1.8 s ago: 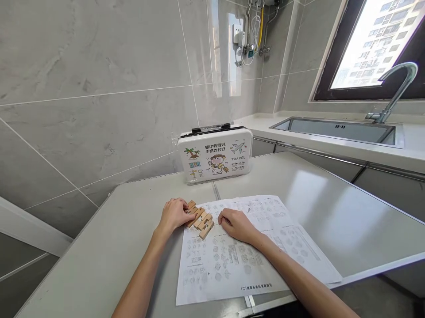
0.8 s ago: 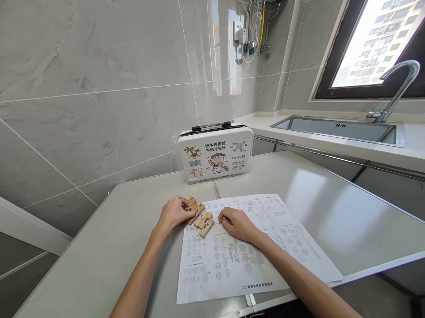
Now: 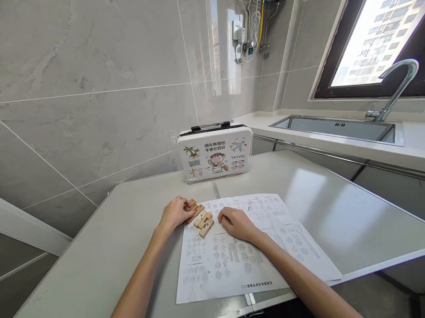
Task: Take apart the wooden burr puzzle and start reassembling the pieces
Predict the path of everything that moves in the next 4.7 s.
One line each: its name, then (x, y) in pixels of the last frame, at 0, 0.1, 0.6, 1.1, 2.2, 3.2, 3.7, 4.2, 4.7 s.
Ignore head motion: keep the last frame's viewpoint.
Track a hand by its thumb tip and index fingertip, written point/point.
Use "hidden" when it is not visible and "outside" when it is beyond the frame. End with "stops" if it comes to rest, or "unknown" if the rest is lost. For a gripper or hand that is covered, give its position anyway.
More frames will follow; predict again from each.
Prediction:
dark wooden burr puzzle pieces: (195, 209) (195, 209) (192, 208) (190, 207) (216, 209) (221, 209) (217, 211) (224, 208) (229, 202)
left hand: (194, 212)/(190, 209) (193, 212)/(189, 210) (191, 212)/(187, 207) (189, 211)/(185, 211) (213, 199)/(218, 211) (221, 212)/(221, 216) (221, 212)/(222, 214) (220, 211)/(222, 223) (229, 213)/(228, 220)
right hand: (225, 219)/(221, 224) (225, 218)/(221, 224) (225, 218)/(221, 224) (225, 218)/(221, 224) (225, 201)/(224, 206) (227, 199)/(228, 204) (223, 204)/(226, 210) (226, 200)/(233, 206) (231, 193)/(237, 200)

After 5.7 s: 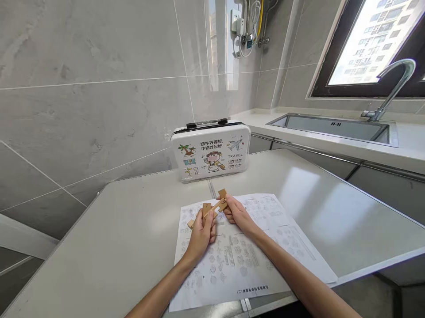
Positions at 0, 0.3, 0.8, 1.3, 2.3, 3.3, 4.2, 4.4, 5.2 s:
dark wooden burr puzzle pieces: (215, 206) (215, 207) (213, 209) (212, 212) (212, 214) (207, 209) (207, 209) (207, 209) (216, 215)
right hand: (226, 195)/(218, 201) (229, 193)/(220, 208) (226, 200)/(215, 193) (222, 203)/(217, 191) (226, 202)/(217, 193) (216, 217)/(214, 206) (218, 213)/(213, 207) (218, 213)/(213, 207) (216, 213)/(213, 214)

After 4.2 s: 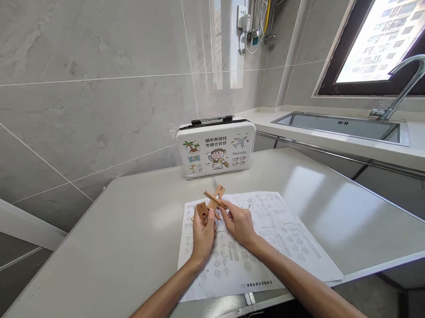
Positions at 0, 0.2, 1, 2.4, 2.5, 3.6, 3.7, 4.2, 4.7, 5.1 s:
dark wooden burr puzzle pieces: (211, 204) (212, 204) (220, 210) (234, 209) (234, 207) (215, 201) (214, 203) (215, 211) (218, 212) (222, 212)
left hand: (213, 208)/(213, 213) (213, 207)/(214, 214) (223, 213)/(221, 220) (235, 221)/(234, 228) (233, 219)/(233, 224) (215, 209)/(219, 212) (217, 210)/(221, 214) (227, 218)/(227, 225) (228, 222)/(233, 216) (231, 222)/(236, 229)
right hand: (223, 208)/(217, 202) (222, 208)/(217, 202) (221, 208)/(218, 209) (243, 186)/(237, 194) (246, 184)/(242, 194) (227, 198)/(225, 206) (226, 200)/(224, 208) (222, 204)/(226, 213) (224, 208)/(225, 212) (226, 206)/(227, 211)

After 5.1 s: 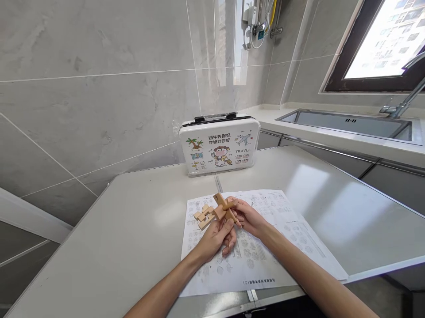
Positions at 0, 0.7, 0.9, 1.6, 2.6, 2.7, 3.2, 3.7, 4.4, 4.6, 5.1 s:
dark wooden burr puzzle pieces: (224, 208) (258, 183) (261, 185) (269, 186) (270, 185) stops
light notched wooden piece: (207, 222) (207, 222) (207, 222) (207, 222) (207, 222) (207, 222) (207, 222) (221, 227) (224, 203) (227, 198) (221, 206)
light notched wooden piece: (201, 212) (201, 212) (201, 212) (201, 212) hidden hidden (207, 211) (211, 216) (210, 208) (208, 204) (211, 209)
left hand: (234, 219)/(238, 226) (235, 219)/(239, 226) (235, 219)/(239, 226) (236, 221)/(239, 228) (218, 213)/(213, 202) (210, 204)/(208, 200) (201, 200)/(206, 205) (202, 219)/(209, 206) (215, 220)/(212, 201) (215, 216)/(209, 197) (220, 218)/(212, 198)
right hand: (228, 203)/(230, 208) (253, 185)/(253, 185) (255, 185)/(256, 186) (262, 184)/(264, 189) (267, 183)/(269, 188) (267, 182)/(268, 188) (229, 199)/(232, 203) (218, 232)/(224, 222) (225, 200)/(228, 209) (228, 196)/(227, 205) (222, 205)/(221, 206)

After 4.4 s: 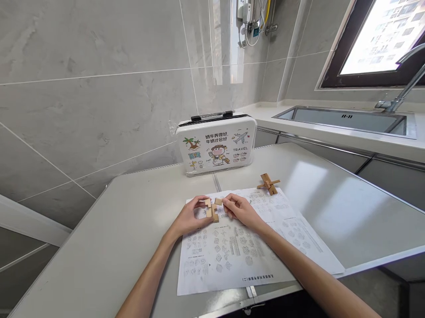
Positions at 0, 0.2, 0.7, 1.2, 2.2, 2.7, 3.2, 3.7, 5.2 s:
light notched wooden piece: (219, 202) (222, 198) (216, 205) (219, 199) (223, 194) (221, 197) (219, 203) stops
light notched wooden piece: (209, 208) (206, 204) (209, 209) (210, 207) (207, 205) (210, 206) (215, 202) (215, 204) (217, 205)
left hand: (213, 219)/(210, 200) (213, 215)/(207, 197) (218, 217)/(210, 198) (218, 217)/(211, 198) (223, 226)/(218, 204) (220, 216)/(213, 196) (221, 216)/(214, 196) (220, 215)/(213, 195) (222, 219)/(216, 197)
right hand: (223, 199)/(226, 208) (226, 195)/(225, 204) (220, 204)/(220, 205) (223, 200)/(221, 198) (226, 196)/(225, 195) (225, 199)/(221, 196) (220, 206)/(220, 201) stops

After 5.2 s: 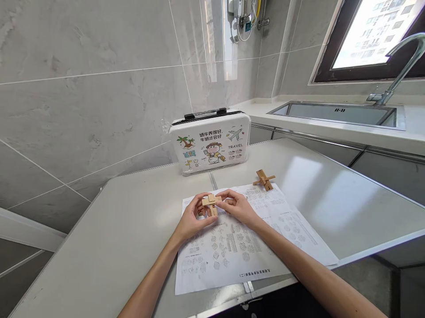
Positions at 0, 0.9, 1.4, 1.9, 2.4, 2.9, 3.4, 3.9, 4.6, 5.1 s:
light notched wooden piece: (211, 201) (198, 194) (202, 196) (200, 196) (200, 196) (199, 195) (206, 200) (208, 199) (211, 203) (212, 205)
light notched wooden piece: (212, 204) (197, 195) (202, 198) (201, 197) (201, 196) (198, 196) (208, 200) (210, 200) (210, 204) (212, 206)
light notched wooden piece: hidden hidden (211, 213) (213, 214) (228, 191) (213, 197) (217, 201) (217, 199) (215, 203) (216, 204)
left hand: (217, 217)/(211, 195) (202, 199)/(196, 190) (206, 204)/(203, 192) (205, 202)/(200, 190) (205, 202)/(199, 190) (208, 202)/(197, 189) (215, 210)/(206, 192) (211, 204)/(208, 192) (210, 204)/(211, 196) (218, 214)/(212, 197)
right hand: (216, 202)/(216, 199) (219, 197)/(220, 200) (213, 218)/(211, 206) (212, 223)/(207, 205) (229, 184)/(228, 196) (218, 199)/(218, 199) (217, 204)/(217, 201) stops

